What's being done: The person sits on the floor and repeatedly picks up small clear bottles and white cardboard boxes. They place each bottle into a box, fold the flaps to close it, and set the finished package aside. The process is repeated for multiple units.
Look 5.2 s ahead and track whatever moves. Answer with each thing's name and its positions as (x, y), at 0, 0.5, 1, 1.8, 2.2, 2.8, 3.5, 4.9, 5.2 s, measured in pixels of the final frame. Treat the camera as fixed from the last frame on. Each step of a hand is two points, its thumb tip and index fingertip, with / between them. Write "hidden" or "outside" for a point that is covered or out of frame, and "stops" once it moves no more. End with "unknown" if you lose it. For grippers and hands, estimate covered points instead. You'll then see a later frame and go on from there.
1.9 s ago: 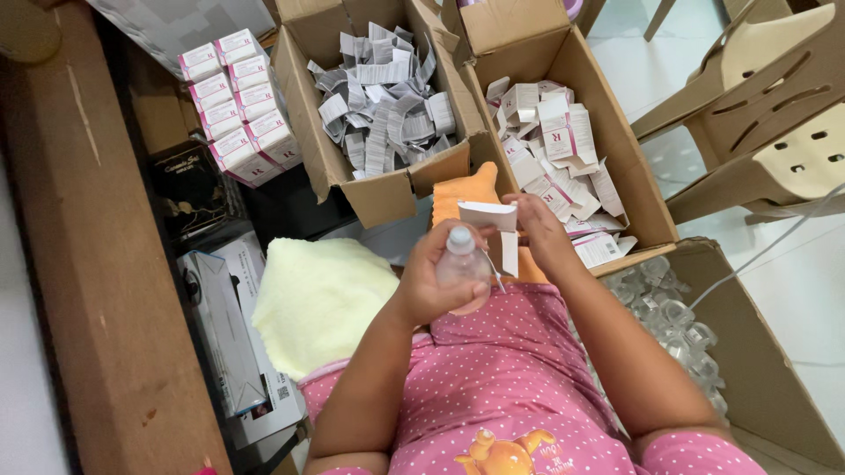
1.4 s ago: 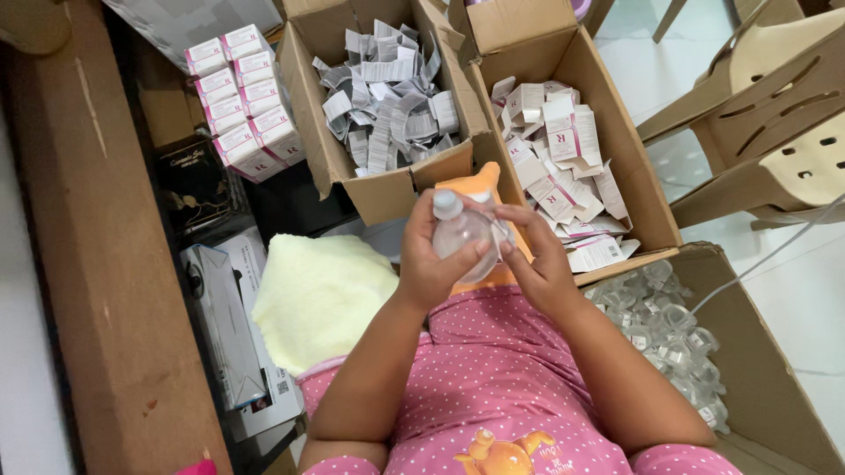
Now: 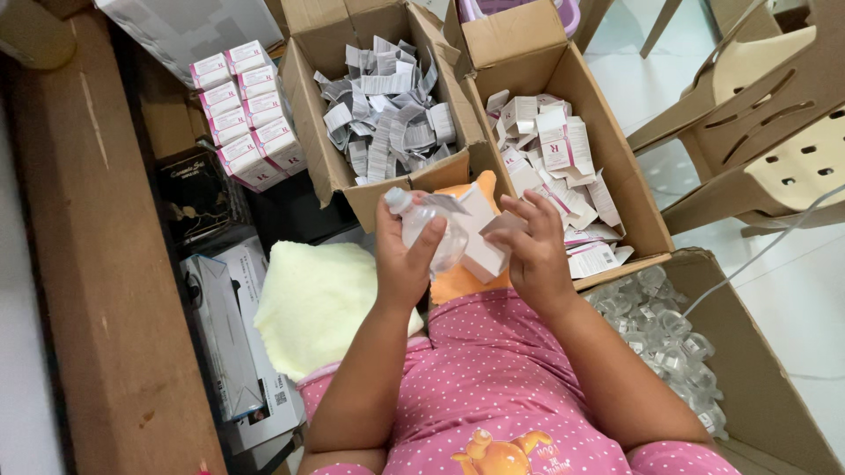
white and pink carton: (481, 235) (478, 272) (466, 269) (479, 243) (476, 243) (476, 235) (483, 231) (475, 235) (474, 237)
small clear bottle: (429, 231) (449, 216) (451, 209) (488, 232) (486, 235) (497, 239) (506, 238) (492, 240) (491, 241)
folded paper leaflet: (446, 203) (465, 189) (467, 181) (464, 230) (462, 251) (472, 252) (484, 253) (467, 227) (466, 237)
left hand: (440, 223)/(419, 203) (478, 225)/(441, 185) (477, 222)/(439, 179) (516, 242)/(482, 206) (488, 271)/(485, 206) (498, 268)/(495, 222) (509, 277)/(484, 206) (490, 269)/(470, 228) (487, 267)/(459, 222)
right hand: (517, 242)/(492, 236) (498, 265)/(487, 277) (460, 301)/(483, 236) (473, 273)/(510, 225) (476, 270)/(509, 230) (492, 269)/(499, 219) (505, 265)/(516, 208) (496, 270)/(492, 200) (501, 257)/(510, 226)

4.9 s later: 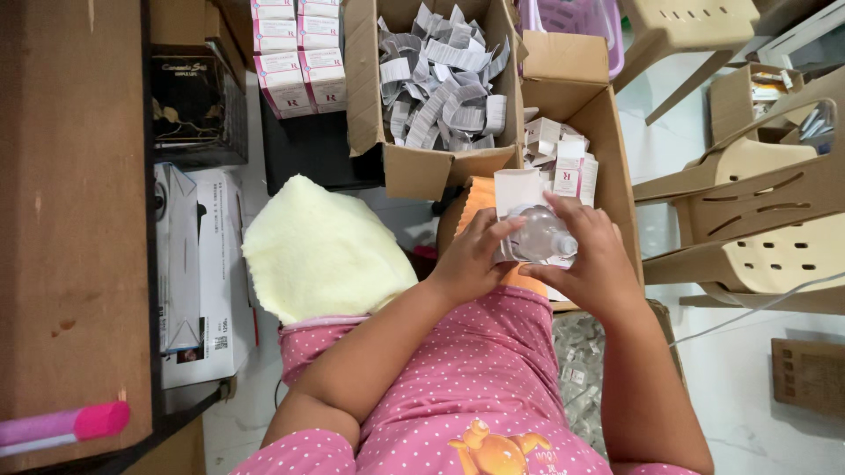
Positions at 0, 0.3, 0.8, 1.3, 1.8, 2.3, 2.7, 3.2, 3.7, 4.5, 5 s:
white and pink carton: (520, 227) (518, 229) (525, 230) (525, 234) (529, 234) (531, 238) (530, 250) (532, 247) (532, 256) (533, 244) (533, 242)
small clear bottle: (539, 236) (540, 237) (543, 246) (530, 241) (536, 236) (548, 233) (563, 232) (558, 257) (551, 268) (554, 247) (554, 247)
folded paper leaflet: (515, 218) (512, 227) (517, 240) (508, 241) (513, 234) (519, 239) (540, 235) (540, 244) (526, 261) (533, 240) (536, 243)
left hand: (517, 265)/(520, 219) (516, 262)/(513, 209) (514, 266)/(524, 217) (513, 265)/(518, 213) (519, 264)/(520, 209) (519, 273)/(513, 194) (523, 286)/(505, 188) (529, 282)/(506, 190) (514, 282)/(525, 237) (517, 270)/(521, 233) (514, 271)/(517, 239)
right hand: (531, 267)/(552, 198) (544, 255)/(564, 228) (551, 268)/(549, 240) (553, 263)/(540, 238) (530, 262)/(548, 228) (537, 258)/(561, 219) (554, 251)/(585, 219) (545, 283)/(580, 269) (539, 293)/(565, 273) (535, 270)/(563, 241) (537, 269)/(557, 237)

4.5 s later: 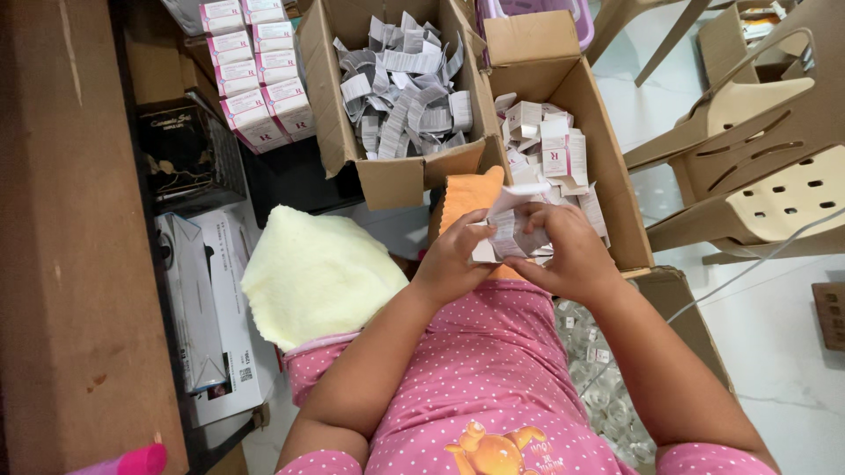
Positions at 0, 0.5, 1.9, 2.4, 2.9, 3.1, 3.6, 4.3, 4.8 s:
white and pink carton: (506, 237) (506, 235) (494, 235) (499, 228) (489, 230) (489, 226) (482, 222) (239, 45) (252, 41)
small clear bottle: (526, 237) (525, 237) (498, 237) hidden hidden hidden hidden hidden hidden
left hand: (498, 265)/(492, 228) (494, 266)/(490, 234) (498, 261)/(468, 210) (497, 264)/(499, 234) (490, 254)/(463, 206) (491, 256)/(466, 206) (485, 252)/(474, 215) (229, 58)/(219, 18) (250, 63)/(247, 10)
right hand: (511, 263)/(533, 230) (513, 261)/(526, 227) (525, 235)/(515, 220) (508, 225)/(543, 184) (515, 227)/(509, 214) (512, 235)/(506, 225) (492, 244)/(488, 229) (444, 241)/(440, 231) (482, 239)/(484, 228)

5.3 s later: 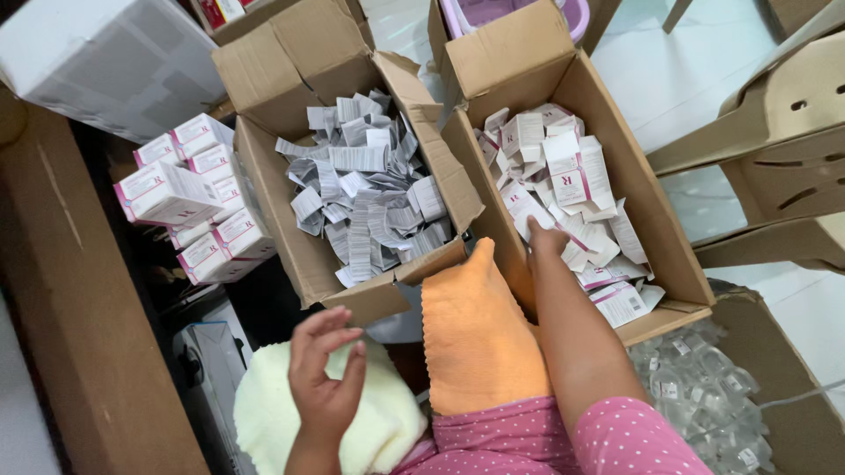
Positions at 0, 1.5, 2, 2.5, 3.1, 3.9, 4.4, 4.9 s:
white and pink carton: (527, 211) (372, 429) (385, 442) (385, 438) (487, 411) (500, 401) (482, 410) (613, 441)
left hand: (361, 344)/(356, 334) outside/(370, 371) (319, 440)/(398, 372) (356, 435)/(381, 370) (498, 449)/(480, 408) (485, 438)/(448, 406) (493, 445)/(456, 396) outside/(608, 409)
right hand: (525, 211)/(549, 220) outside outside outside (480, 417)/(503, 365) (545, 367)/(499, 336) (610, 324)/(596, 304) (681, 335)/(692, 336)

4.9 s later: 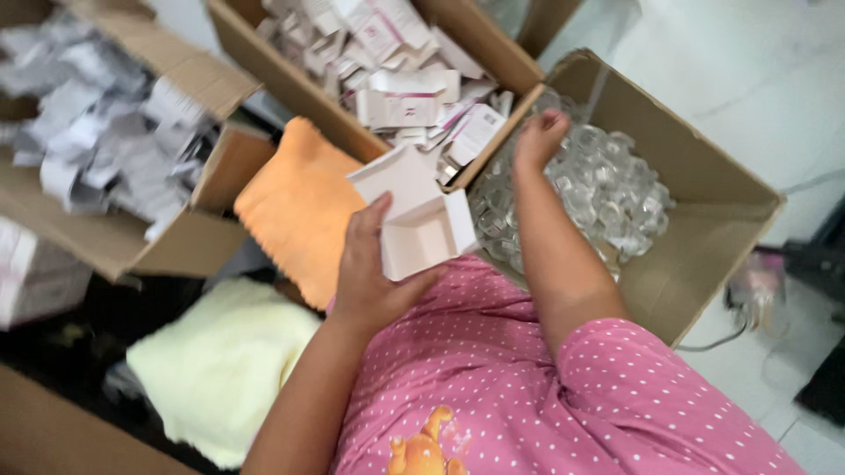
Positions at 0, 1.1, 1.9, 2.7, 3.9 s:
white and pink carton: (420, 227) (476, 193) (237, 298) (222, 290) (239, 283)
small clear bottle: hidden hidden (511, 170) (203, 299) (252, 298)
left hand: (440, 272)/(385, 199) (483, 230)/(461, 161) (283, 315)/(178, 290) (278, 314)/(177, 281) (284, 327)/(224, 281)
right hand: (537, 107)/(546, 102) (476, 170)/(475, 180) (499, 144)/(523, 154) (169, 302)/(196, 242) (65, 168)/(32, 173)

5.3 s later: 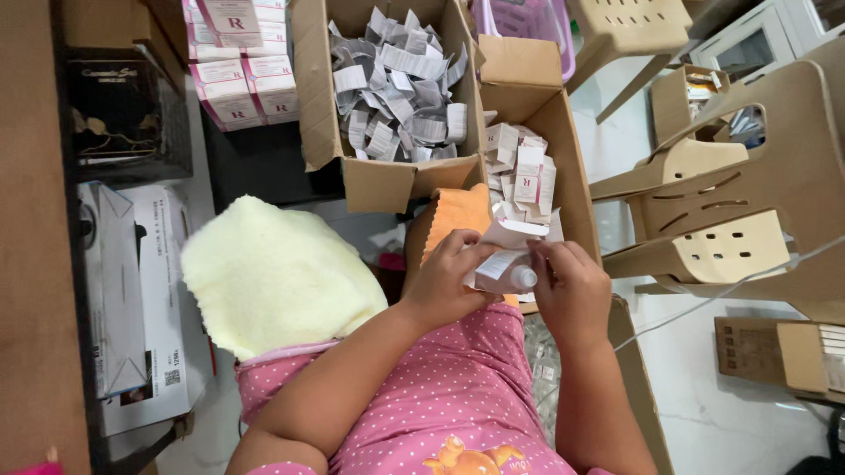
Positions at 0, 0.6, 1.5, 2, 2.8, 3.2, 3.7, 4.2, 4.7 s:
small clear bottle: (510, 273) (531, 271) (534, 245) (537, 251) (525, 261) (516, 258) (514, 262) (504, 267) hidden
folded paper leaflet: (499, 264) (505, 252) (504, 243) (509, 239) (504, 258) hidden hidden hidden hidden
left hand: (496, 298)/(496, 247) (502, 295)/(484, 241) (508, 291)/(491, 243) (505, 290)/(497, 250) (511, 298)/(507, 240) (491, 269)/(498, 231) (503, 287)/(506, 249) (501, 293)/(471, 246) (497, 292)/(494, 259)
right hand: (537, 253)/(539, 249) (537, 275)/(550, 256) (547, 246)/(564, 223) (495, 268)/(568, 231) (504, 277)/(540, 233) (490, 266)/(527, 240) (491, 279)/(519, 235) (486, 294)/(502, 245) (576, 245)/(556, 236)

